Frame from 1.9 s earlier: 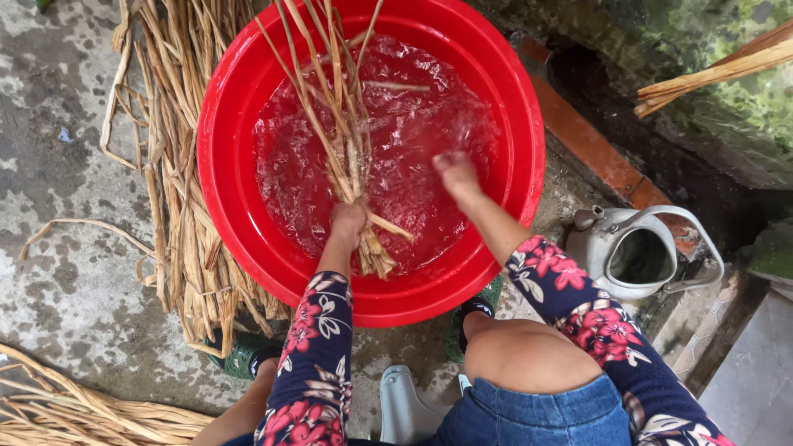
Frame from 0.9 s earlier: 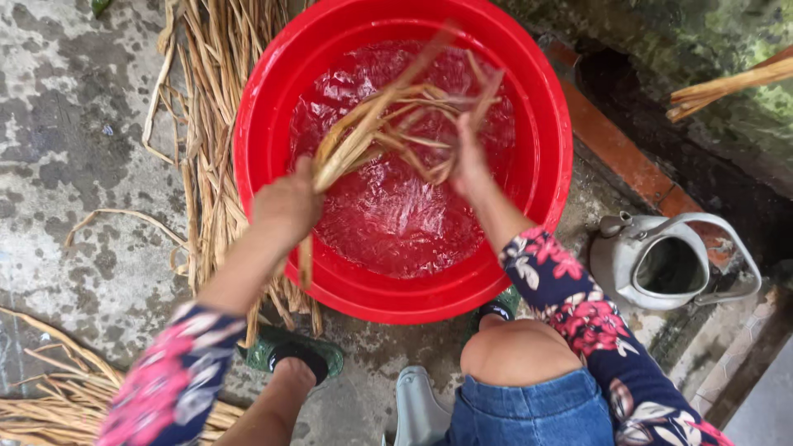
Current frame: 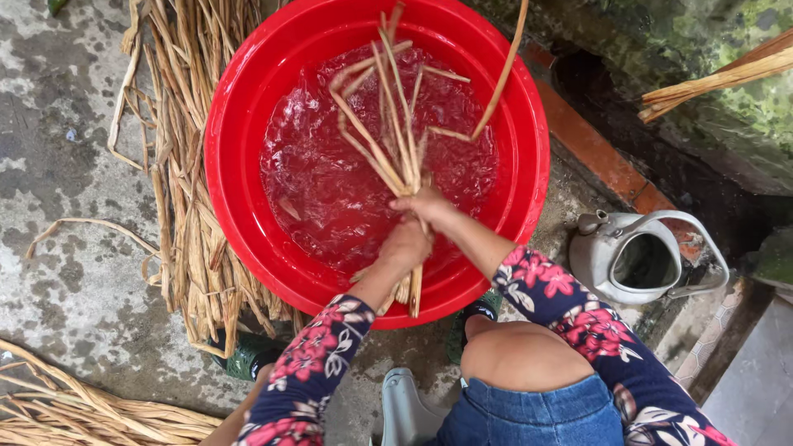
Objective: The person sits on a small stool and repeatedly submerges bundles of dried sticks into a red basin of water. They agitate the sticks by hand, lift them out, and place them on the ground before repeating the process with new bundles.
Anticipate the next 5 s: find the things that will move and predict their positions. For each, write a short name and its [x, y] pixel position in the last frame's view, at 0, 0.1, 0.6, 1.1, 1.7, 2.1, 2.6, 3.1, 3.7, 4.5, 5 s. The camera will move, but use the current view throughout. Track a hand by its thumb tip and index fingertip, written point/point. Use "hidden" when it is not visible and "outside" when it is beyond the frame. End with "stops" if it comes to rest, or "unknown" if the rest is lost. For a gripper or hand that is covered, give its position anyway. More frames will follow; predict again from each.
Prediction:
bundle of dried sticks: [403, 167] [425, 164] [421, 193] [431, 176] [373, 147] [340, 145] [345, 147] [377, 146] [344, 171] [371, 161] [448, 205]
left hand: [429, 236]/[420, 235] [446, 250]/[432, 244] [367, 239]/[373, 229] [377, 262]/[372, 242] [415, 219]/[409, 224] [378, 188]/[402, 179] [378, 180]/[398, 180] [439, 237]/[434, 238] [349, 177]/[378, 158] [397, 188]/[379, 176] [449, 240]/[440, 207]
right hand: [392, 200]/[403, 174] [410, 180]/[412, 160] [459, 106]/[450, 111] [422, 162]/[423, 168] [428, 128]/[430, 127] [382, 188]/[389, 179] [388, 184]/[383, 177] [385, 176]/[413, 152] [350, 199]/[360, 160] [413, 138]/[423, 137] [419, 171]/[424, 180]

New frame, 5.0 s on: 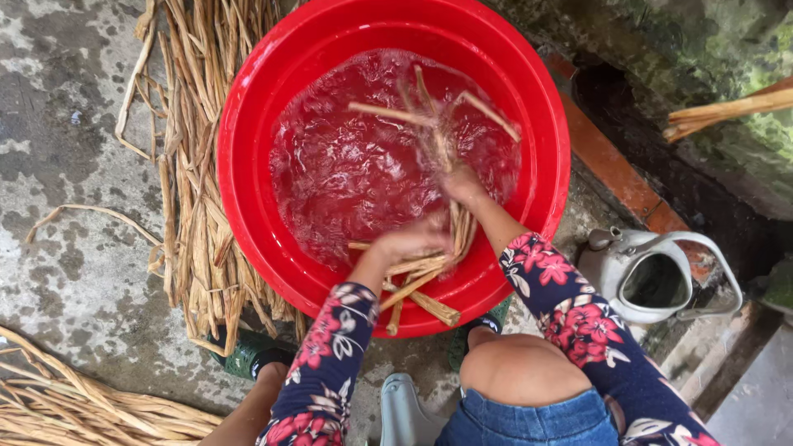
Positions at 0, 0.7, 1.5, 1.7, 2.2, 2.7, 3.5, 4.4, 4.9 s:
bundle of dried sticks: [456, 211] [387, 220] [405, 241] [427, 242] [416, 235] [419, 151] [389, 137] [385, 139] [399, 141]
left hand: [456, 247]/[448, 211] [374, 175]/[401, 173] [461, 238]/[449, 231] [420, 184]/[425, 193] [424, 178]/[419, 175] [454, 45]/outside [395, 186]/[382, 179] [417, 209]/[396, 208] [416, 205]/[397, 207]
right hand: [429, 174]/[433, 184] [380, 197]/[379, 163] [391, 193]/[392, 166] [427, 164]/[425, 169] [408, 159]/[411, 167] [527, 49]/[485, 12] [408, 175]/[416, 173] [414, 213]/[415, 211] [420, 216]/[421, 219]

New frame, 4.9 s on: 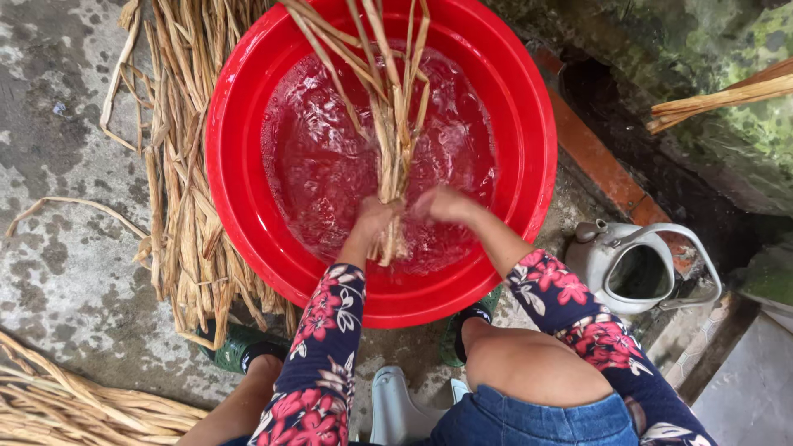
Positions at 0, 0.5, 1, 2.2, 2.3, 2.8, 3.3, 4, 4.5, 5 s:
bundle of dried sticks: [390, 136] [412, 172] [254, 95] outside [22, 427] [116, 398] hidden hidden hidden hidden
left hand: [407, 200]/[388, 202] [433, 259]/[422, 254] [197, 161]/[183, 145] outside [98, 407]/[57, 428] [206, 378]/[186, 405] unknown
right hand: [410, 210]/[412, 214] [402, 218]/[413, 208] [417, 127]/[421, 124] [483, 93]/[465, 59] [489, 76]/[475, 41] [504, 81]/[489, 45] [535, 139]/[511, 102] [578, 175]/[560, 136] [581, 185]/[565, 146] [574, 188]/[562, 148]

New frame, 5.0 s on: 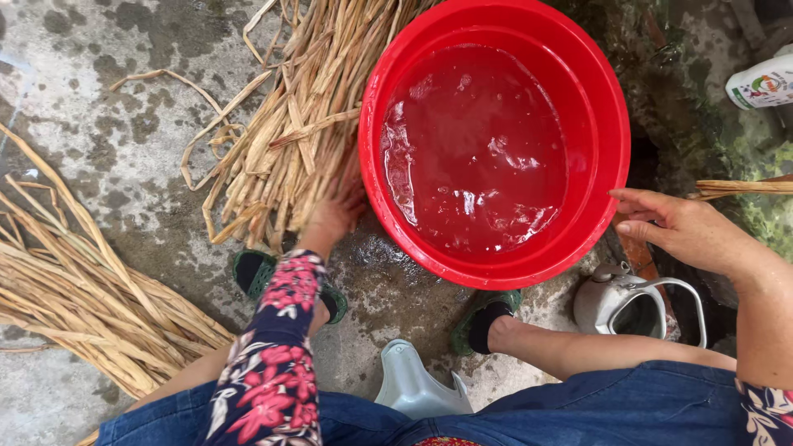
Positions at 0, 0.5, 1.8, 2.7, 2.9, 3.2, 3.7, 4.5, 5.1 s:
bundle of dried sticks: hidden [279, 123] [253, 59] [477, 96] [478, 92] [480, 97] [452, 105] [469, 127] [487, 119]
left hand: [354, 229]/[363, 204] [328, 162]/[315, 143] [255, 74]/[278, 25] [511, 141]/[482, 71] [500, 125]/[469, 67] [501, 123]/[465, 49] [468, 101]/[461, 77] [489, 160]/[494, 136] [505, 174]/[497, 153]
right hand: [623, 223]/[618, 191] [615, 223]/[611, 192] [534, 173]/[523, 134] [510, 103]/[482, 85] [511, 109]/[483, 90] [513, 113]/[485, 84] [514, 111]/[501, 84] [592, 53]/[588, 38] [505, 109]/[490, 105]

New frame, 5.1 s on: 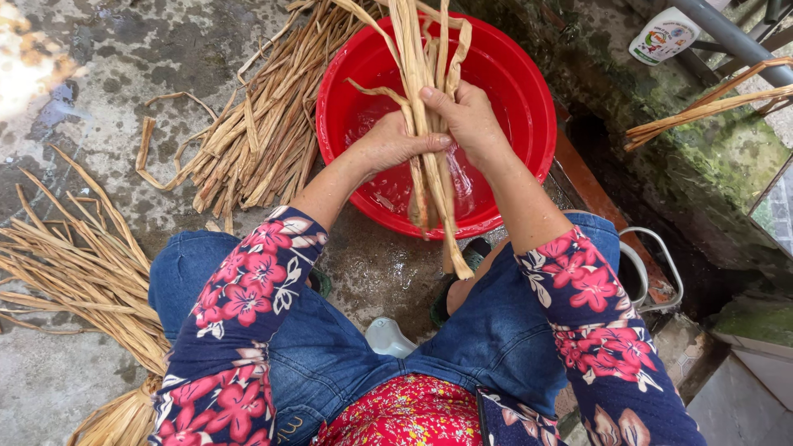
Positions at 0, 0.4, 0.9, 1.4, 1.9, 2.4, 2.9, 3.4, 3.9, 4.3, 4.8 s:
bundle of dried sticks: [421, 99] [423, 104] [407, 94] [380, 95] [415, 104] [353, 57] [364, 56] [394, 73] [403, 80] [402, 82] [368, 63]
left hand: [443, 140]/[439, 129] [440, 128]/[438, 116] [432, 117]/[432, 97] [400, 94]/[404, 65] [434, 119]/[435, 103] [359, 33]/[351, 15] [393, 49]/[388, 33] [419, 85]/[413, 41] [419, 96]/[423, 86] [419, 95]/[429, 89] [385, 62]/[385, 37]
right hand: [431, 87]/[425, 90] [439, 80]/[424, 88] [434, 83]/[434, 82] [485, 50]/[479, 54] [432, 80]/[429, 71] [496, 93]/[455, 93] [484, 90]/[454, 90] [432, 113]/[435, 109] [423, 123]/[428, 101] [425, 123]/[429, 112] [444, 116]/[436, 117]

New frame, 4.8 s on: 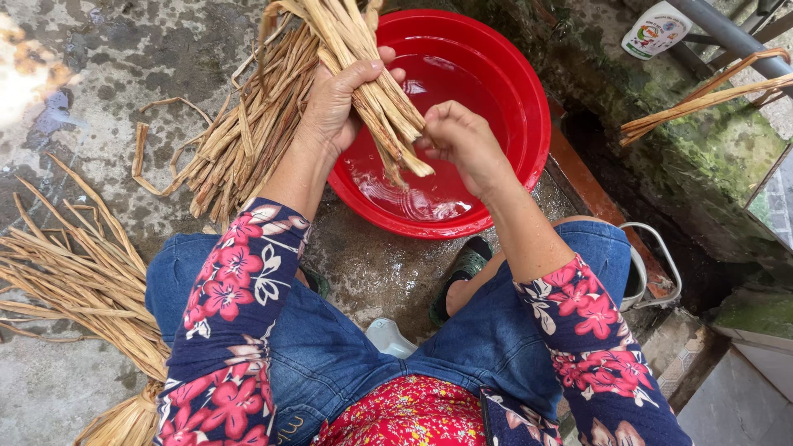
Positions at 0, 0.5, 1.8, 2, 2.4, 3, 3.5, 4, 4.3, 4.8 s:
bundle of dried sticks: [359, 64] [373, 64] [416, 82] [422, 77] [397, 84] [360, 91] [358, 38] [385, 142] [394, 153] [446, 156]
left hand: [377, 63]/[377, 38] [400, 77]/[395, 63] [406, 101]/[407, 76] [403, 132]/[398, 95] [411, 120]/[417, 118] [399, 108]/[386, 83] [387, 44]/[386, 41] [398, 197]/[397, 201] [409, 212]/[405, 215] [440, 220]/[427, 212]
right hand: [437, 116]/[429, 117] [461, 95]/[431, 91] [416, 139]/[416, 112] [420, 137]/[422, 112] [418, 160]/[422, 129] [469, 137]/[430, 126] [465, 140]/[459, 138] [472, 187]/[476, 196] [415, 176]/[426, 185] [454, 166]/[450, 171]

